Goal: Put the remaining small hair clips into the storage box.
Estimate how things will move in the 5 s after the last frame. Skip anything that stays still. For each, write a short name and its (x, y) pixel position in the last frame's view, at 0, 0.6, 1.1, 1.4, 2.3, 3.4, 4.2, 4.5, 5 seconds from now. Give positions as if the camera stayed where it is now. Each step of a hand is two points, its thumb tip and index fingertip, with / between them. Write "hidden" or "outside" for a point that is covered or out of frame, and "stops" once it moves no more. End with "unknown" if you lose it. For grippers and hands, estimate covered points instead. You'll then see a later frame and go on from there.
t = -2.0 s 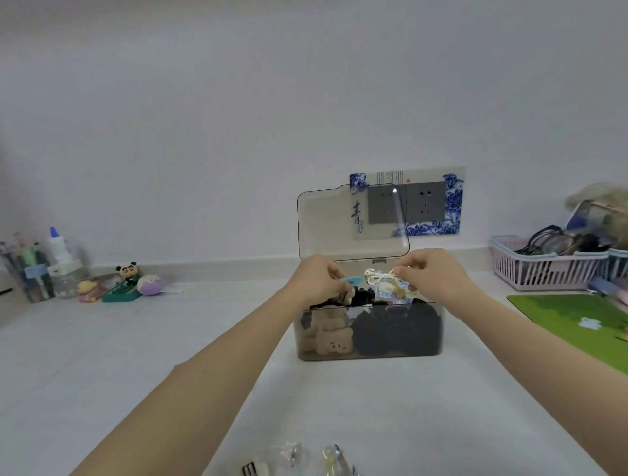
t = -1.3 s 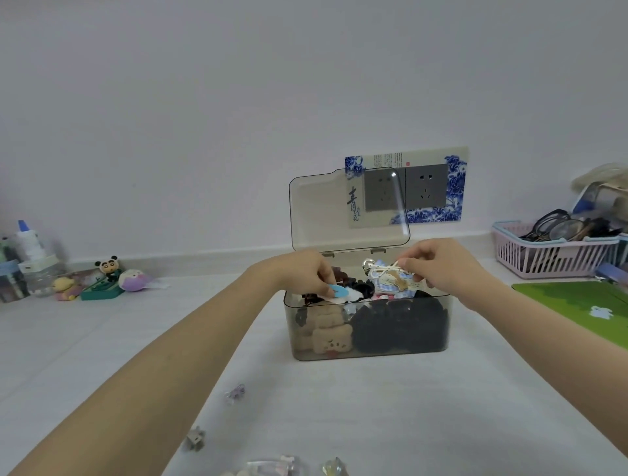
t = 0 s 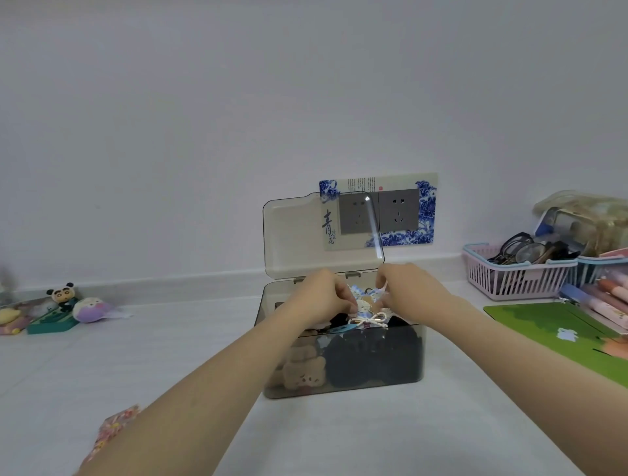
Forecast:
small silver hair clip: hidden hidden outside outside outside (344, 465) outside outside outside
small clear pink hair clip: outside outside outside outside (338, 472) (368, 470) outside outside outside
left hand: (357, 310)/(357, 308) (355, 298)/(347, 309) (330, 394)/(327, 398) outside outside/(341, 438) outside/(340, 458) outside outside outside
right hand: (373, 298)/(376, 284) (364, 322)/(367, 316) (337, 390)/(339, 386) outside (323, 414)/(283, 460) (343, 438)/(312, 447) outside (314, 464)/outside outside

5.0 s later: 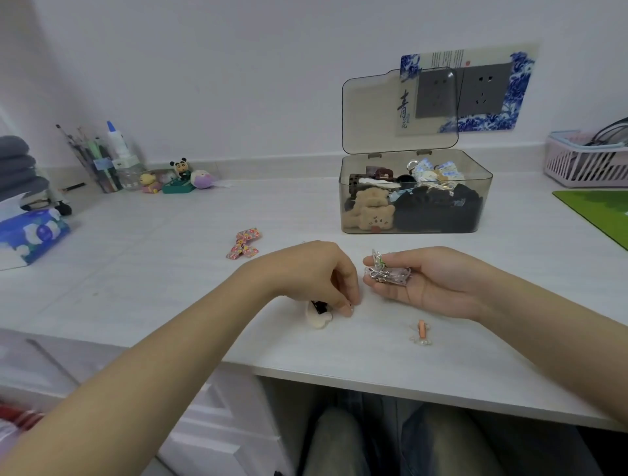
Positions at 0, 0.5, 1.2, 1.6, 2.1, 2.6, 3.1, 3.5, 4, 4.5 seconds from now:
small green hair clip: (379, 264) (381, 257) (318, 237) hidden hidden hidden hidden hidden hidden hidden
small black hair clip: (357, 284) (370, 254) hidden hidden hidden hidden hidden hidden hidden hidden
small silver hair clip: (384, 276) (380, 269) (323, 246) (321, 245) (356, 206) (404, 152) (411, 180) (413, 180) hidden hidden
small clear pink hair clip: (398, 278) (393, 270) (329, 249) (329, 248) (366, 212) (416, 152) hidden hidden hidden hidden
small grey metal hair clip: hidden hidden (268, 266) (292, 235) (329, 189) (386, 133) hidden hidden hidden hidden
left hand: (354, 312)/(360, 304) (369, 261)/(373, 252) (280, 260)/(289, 248) (280, 265)/(283, 262) (344, 186)/(345, 181) (389, 144)/(385, 137) (378, 183)/(379, 182) (388, 178)/(387, 182) (396, 167)/(395, 166) (407, 177)/(407, 177)
right hand: (378, 259)/(362, 263) (374, 253)/(354, 255) (312, 231)/(305, 232) (311, 235)/(306, 233) (347, 194)/(334, 195) (395, 140)/(386, 144) (395, 170)/(397, 175) (397, 168)/(399, 174) (400, 174)/(397, 173) (421, 171)/(409, 168)

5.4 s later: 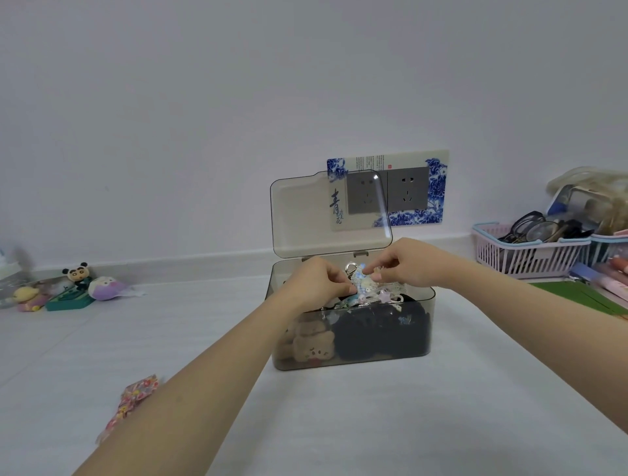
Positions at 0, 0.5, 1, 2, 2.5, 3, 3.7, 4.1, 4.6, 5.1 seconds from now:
large cream hair clip: outside outside outside outside outside (268, 420) (280, 397) (285, 411) (288, 401) (291, 402)
pink floral bow clip: (132, 401) (132, 401) (132, 401) (132, 401) (132, 401) (132, 401) (132, 401) (132, 401) (172, 400) (222, 399)
small orange hair clip: hidden hidden hidden outside outside (304, 442) hidden hidden hidden hidden
small lilac hair clip: (211, 408) (211, 408) (211, 408) (211, 408) (211, 408) (214, 405) (218, 399) (245, 403) (243, 396) (249, 397)
left hand: (357, 287)/(354, 291) (362, 291)/(363, 292) (356, 273)/(354, 280) outside outside (294, 459)/(289, 383) (224, 403)/(231, 388) (239, 410)/(245, 377) (177, 390)/(182, 376) (216, 408)/(223, 380)
right hand: (369, 275)/(360, 271) (373, 295)/(368, 289) (366, 274)/(360, 269) outside outside (289, 404)/(262, 425) (256, 379)/(244, 381) (236, 401)/(242, 405) (244, 393)/(243, 398) (253, 397)/(249, 402)

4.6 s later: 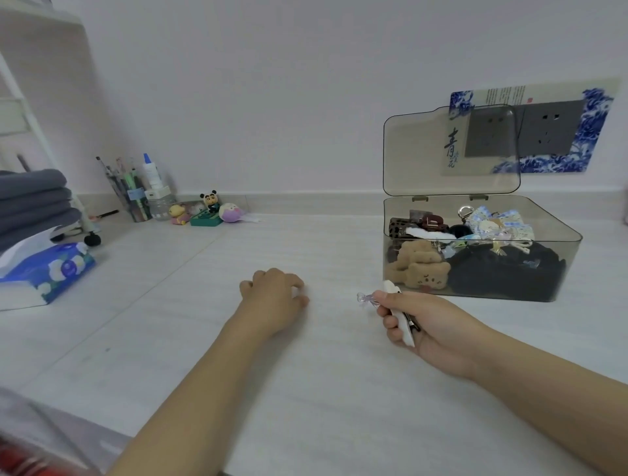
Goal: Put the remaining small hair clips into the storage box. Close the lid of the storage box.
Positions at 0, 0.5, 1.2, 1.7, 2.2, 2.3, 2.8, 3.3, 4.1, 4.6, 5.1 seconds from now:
translucent storage box lid: (451, 151) (451, 151) (451, 151) (451, 151) (451, 151) (451, 151) (451, 151) (451, 151) (448, 153) (452, 143) (466, 169)
large cream hair clip: (400, 314) (405, 315) (499, 201) (481, 217) (470, 205) (461, 204) (448, 214) (458, 223) stops
pink floral bow clip: (302, 294) (350, 298) (466, 214) (446, 207) (456, 199) (464, 186) stops
left hand: (303, 290)/(303, 282) (340, 306)/(348, 285) (437, 222)/(444, 218) (414, 222)/(419, 221) (440, 203)/(441, 207) (446, 200)/(446, 205) (446, 201)/(442, 208) (454, 212)/(454, 222) (403, 165)/(376, 159) (382, 134)/(390, 147) (369, 148)/(391, 174)
right hand: (369, 296)/(367, 300) (380, 298)/(378, 301) (483, 205)/(496, 208) (478, 232)/(490, 231) (473, 208)/(473, 213) (468, 209)/(464, 213) (453, 198)/(455, 215) (469, 220)/(468, 211) (499, 159)/(512, 155) (556, 125)/(528, 146) (590, 133)/(545, 174)

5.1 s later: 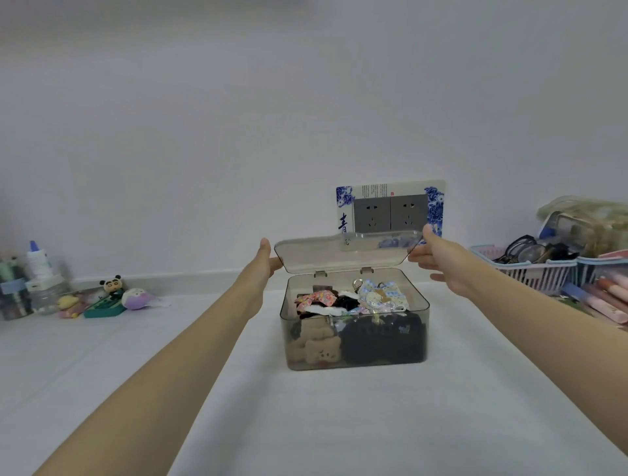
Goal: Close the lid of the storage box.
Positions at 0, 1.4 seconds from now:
translucent storage box lid: (346, 252) (354, 272)
left hand: (265, 239)/(290, 257) (297, 274)/(310, 271)
right hand: (423, 225)/(405, 253) (402, 268)/(402, 273)

